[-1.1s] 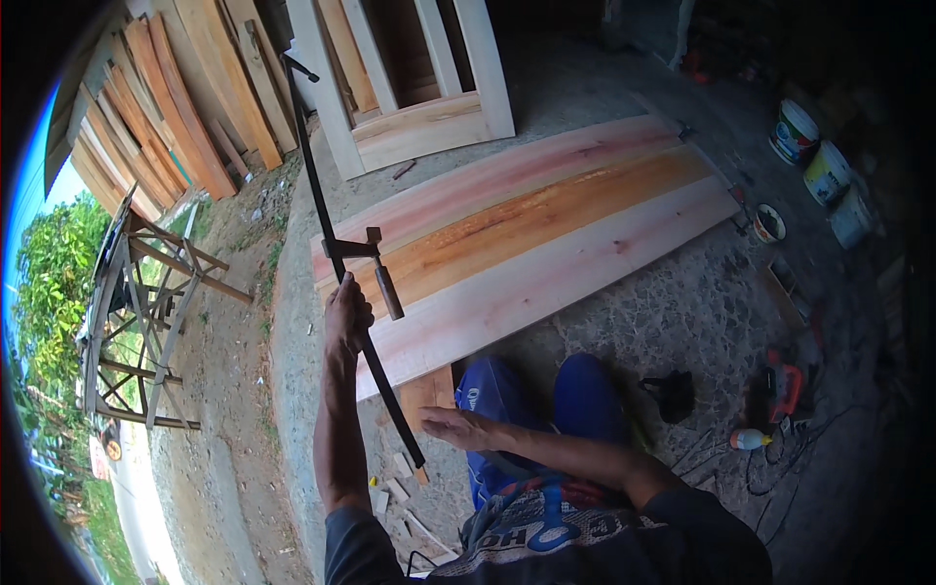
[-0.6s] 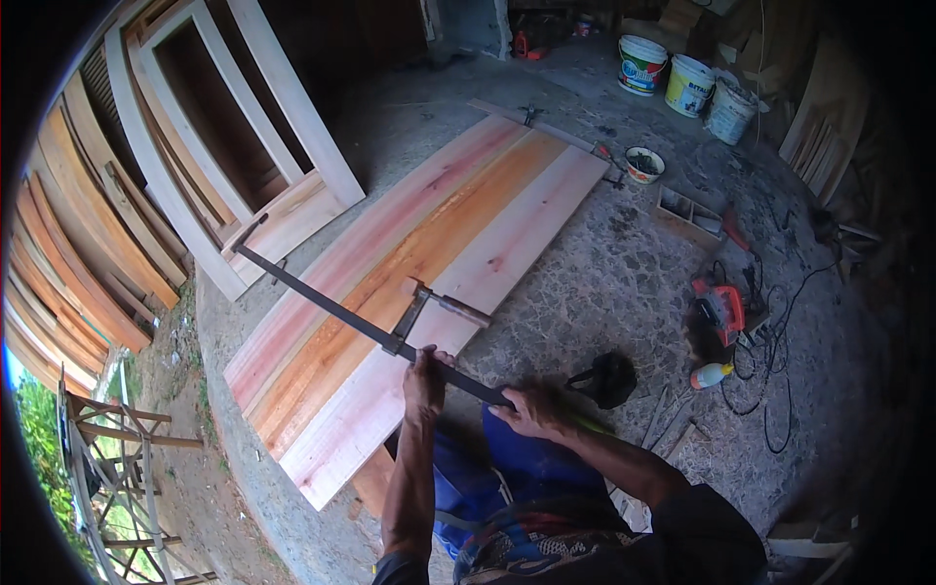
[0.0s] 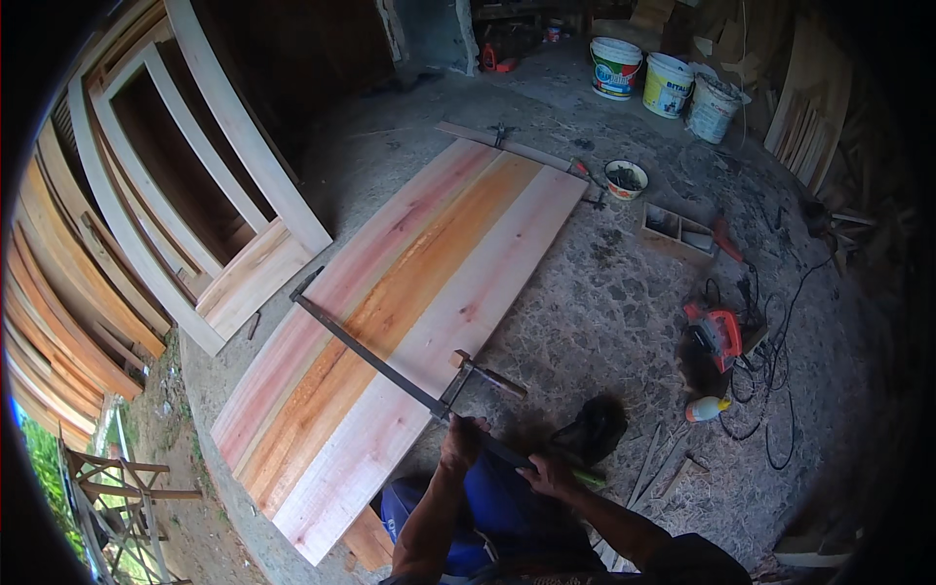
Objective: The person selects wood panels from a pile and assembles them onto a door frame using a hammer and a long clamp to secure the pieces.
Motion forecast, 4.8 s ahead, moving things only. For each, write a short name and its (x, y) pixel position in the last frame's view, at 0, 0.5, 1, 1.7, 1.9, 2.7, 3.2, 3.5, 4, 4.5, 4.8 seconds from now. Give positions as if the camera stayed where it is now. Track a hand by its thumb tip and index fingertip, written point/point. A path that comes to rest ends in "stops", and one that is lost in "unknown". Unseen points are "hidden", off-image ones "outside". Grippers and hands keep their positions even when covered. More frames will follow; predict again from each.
long dark metal bar clamp: (409, 388) (415, 384) (432, 392) (421, 400) (425, 400) (422, 400) (421, 402) (423, 402) (432, 398) (442, 390) (454, 385)
left hand: (452, 415)/(475, 415) (450, 403)/(453, 404) (462, 408)/(469, 407) (460, 413)/(474, 419) (468, 411)/(478, 420) (455, 406)/(467, 416) (452, 405)/(464, 417) (454, 405)/(466, 418) (458, 402)/(477, 411) (390, 445)/(395, 450) (407, 452)/(411, 454)
right hand: (519, 470)/(532, 464) (528, 467)/(536, 459) (532, 471)/(540, 463) (528, 473)/(534, 466) (532, 474)/(538, 469) (531, 477)/(537, 472) (534, 419)/(541, 411) (531, 419)/(535, 410) (524, 443)/(528, 431) (523, 454)/(534, 449) (528, 454)/(542, 450)

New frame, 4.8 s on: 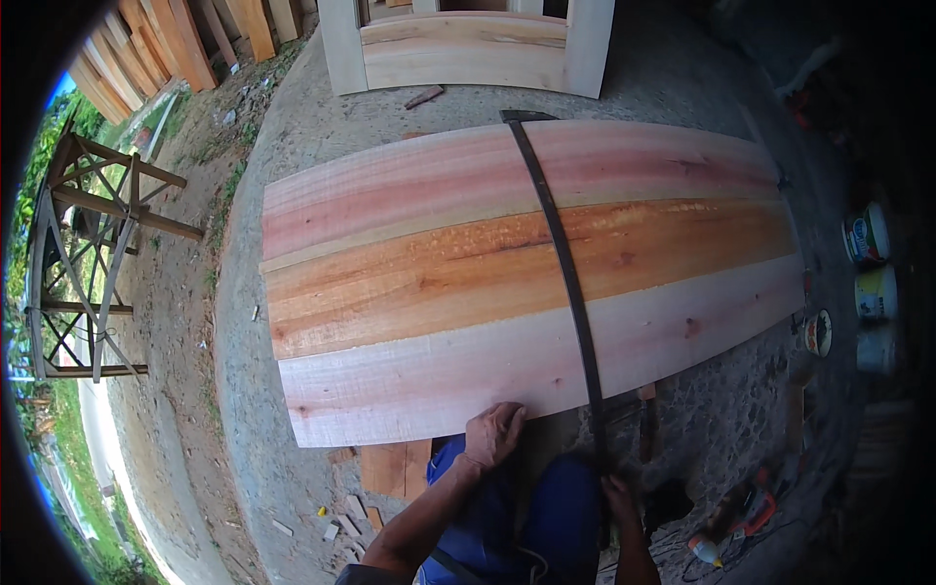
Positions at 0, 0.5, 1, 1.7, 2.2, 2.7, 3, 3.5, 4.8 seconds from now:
long dark metal bar clamp: (586, 348) (569, 351) (561, 351) (566, 356) (564, 356) (557, 355) (563, 352) (568, 348) (562, 354)
left hand: (524, 414)/(519, 412) (601, 407)/(607, 422) (596, 401)/(602, 413) (592, 398)/(594, 415) (595, 399)/(597, 417) (597, 399)/(601, 415) (599, 399)/(602, 415) (602, 398)/(602, 413) (596, 396)/(590, 412)
right hand: (602, 479)/(605, 476) (594, 479)/(590, 479) (586, 476)/(588, 472) (625, 458)/(638, 453) (634, 447)/(629, 443) (614, 429)/(623, 432) (622, 427)/(635, 426) (619, 427)/(627, 424) (620, 428)/(629, 417)

